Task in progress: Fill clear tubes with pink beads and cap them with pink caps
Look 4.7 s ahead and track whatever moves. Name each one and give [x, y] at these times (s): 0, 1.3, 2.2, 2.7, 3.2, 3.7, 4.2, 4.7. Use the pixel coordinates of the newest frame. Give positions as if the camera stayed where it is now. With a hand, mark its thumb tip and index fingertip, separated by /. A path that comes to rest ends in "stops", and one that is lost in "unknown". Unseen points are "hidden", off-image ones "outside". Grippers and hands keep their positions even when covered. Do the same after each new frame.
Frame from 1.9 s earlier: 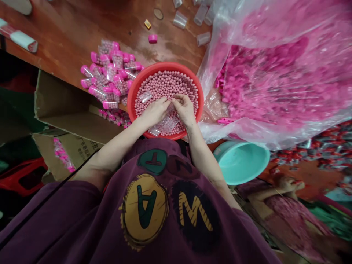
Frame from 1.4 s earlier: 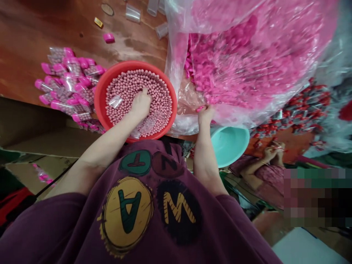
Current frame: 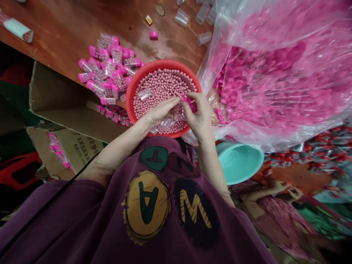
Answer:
clear plastic tube: [178, 102] [180, 106] [177, 109] [170, 112] [130, 85] hidden hidden hidden
pink cap: [186, 99] [186, 101] [182, 103] [170, 104] hidden hidden hidden hidden
clear plastic tube: hidden hidden hidden hidden [154, 113] [168, 101] [161, 81] [175, 100]
left hand: [182, 95]/[184, 103] [188, 98]/[184, 106] [185, 104]/[183, 106] [174, 100]/[171, 104] [142, 82]/[140, 78] [168, 106]/[170, 98] [163, 94]/[166, 95] [174, 107]/[177, 101]
right hand: [183, 103]/[182, 95] [190, 107]/[183, 100] [167, 113]/[179, 98] [162, 115]/[170, 99] [149, 113]/[151, 109] [174, 95]/[174, 102] [176, 101]/[174, 102] [216, 113]/[218, 108]

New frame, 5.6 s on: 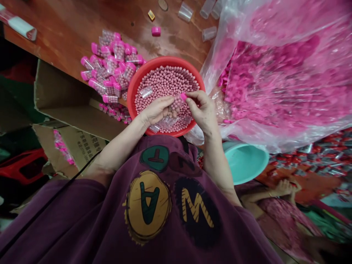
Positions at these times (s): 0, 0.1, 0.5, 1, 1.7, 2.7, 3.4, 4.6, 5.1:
clear plastic tube: [175, 103] [175, 103] [173, 104] [175, 105] [173, 107] [122, 76] hidden hidden hidden
pink cap: [183, 97] [183, 99] [187, 96] [180, 98] [179, 103] [124, 68] hidden hidden hidden
clear plastic tube: [146, 92] [146, 92] [146, 92] [146, 92] [146, 92] [147, 88] [171, 85] [179, 97] [179, 99]
left hand: [177, 96]/[178, 105] [176, 95]/[176, 104] [174, 98]/[175, 106] [180, 100]/[181, 103] [182, 103]/[181, 104] [130, 73]/[126, 64] [169, 93]/[173, 92] [180, 101]/[184, 94] [179, 102]/[182, 99]
right hand: [186, 97]/[183, 96] [184, 100]/[181, 99] [186, 99]/[182, 96] [183, 99]/[178, 98] [189, 103]/[190, 96] [146, 96]/[141, 85] [211, 99]/[205, 96] unknown

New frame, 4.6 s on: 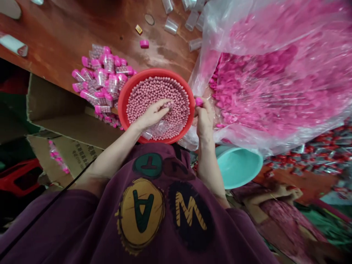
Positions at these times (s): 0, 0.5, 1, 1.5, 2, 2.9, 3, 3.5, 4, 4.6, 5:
clear plastic tube: [167, 106] [166, 109] [166, 109] [167, 110] [165, 109] [165, 109] [166, 109] [164, 113] [167, 115] [142, 96] [112, 85]
pink cap: hidden [174, 102] [172, 104] [173, 103] [169, 104] [173, 109] [174, 109] [168, 108] [170, 109] [145, 90] hidden
left hand: [169, 110]/[173, 103] [167, 111]/[171, 108] [169, 107]/[171, 106] [168, 103]/[173, 104] [169, 104]/[172, 104] [170, 109]/[173, 108] [173, 110]/[175, 109] [171, 108]/[170, 108] [173, 112]/[173, 111] [155, 97]/[154, 100] [146, 106]/[144, 100]

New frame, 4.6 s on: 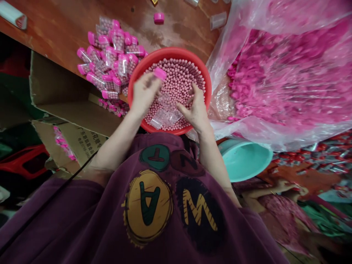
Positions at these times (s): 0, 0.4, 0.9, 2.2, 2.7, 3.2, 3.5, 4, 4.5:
clear plastic tube: [155, 81] [123, 67] [123, 67] hidden hidden hidden hidden hidden hidden
clear plastic tube: hidden [160, 99] [168, 95] [175, 91] [178, 96] [181, 95] [183, 93] [180, 88] [182, 96]
left hand: [171, 82]/[168, 86] [157, 93]/[156, 86] [171, 95]/[170, 91] [177, 95]/[179, 97] [183, 99]/[182, 93] [186, 97]/[183, 91] [189, 94]/[186, 89] [186, 90]/[184, 86] [186, 95]/[182, 92]
right hand: [176, 104]/[182, 90] [165, 99]/[163, 93] [169, 99]/[166, 95] [190, 102]/[184, 99] [228, 104]/[223, 99] [224, 85]/[225, 80] [227, 79]/[225, 77] [210, 110]/[207, 107] [221, 104]/[221, 103]

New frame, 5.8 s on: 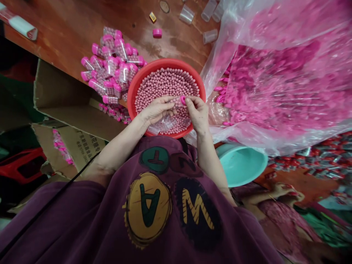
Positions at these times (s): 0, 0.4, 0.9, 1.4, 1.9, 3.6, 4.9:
clear plastic tube: [175, 102] [175, 103] [175, 103] [177, 106] [174, 107] [169, 111] hidden
pink cap: [183, 100] [181, 100] [181, 99] [183, 101] [179, 103] [170, 106] hidden
large plastic bag of pink caps: [284, 77] [284, 77] [284, 77] [284, 77] [284, 77] [284, 77] [315, 78]
left hand: [178, 103]/[181, 98] [179, 103]/[180, 99] [181, 103]/[179, 99] [182, 103]/[179, 101] [182, 103]/[180, 100] [169, 104]/[171, 100] [230, 77]/[230, 81]
right hand: [185, 97]/[182, 98] [185, 97]/[182, 98] [184, 99]/[181, 98] [187, 101]/[183, 103] [182, 109]/[181, 99] [165, 117]/[172, 102] [252, 115]/[251, 115]

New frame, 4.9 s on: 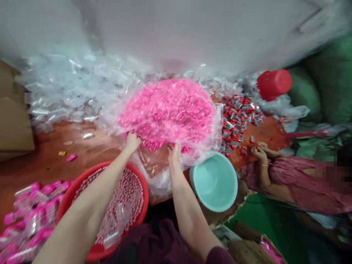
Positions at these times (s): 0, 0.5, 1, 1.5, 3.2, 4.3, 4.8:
clear plastic tube: hidden hidden hidden hidden [110, 193] [112, 173] [111, 187]
large plastic bag of pink caps: [167, 117] [170, 115] [174, 113] [158, 129] stops

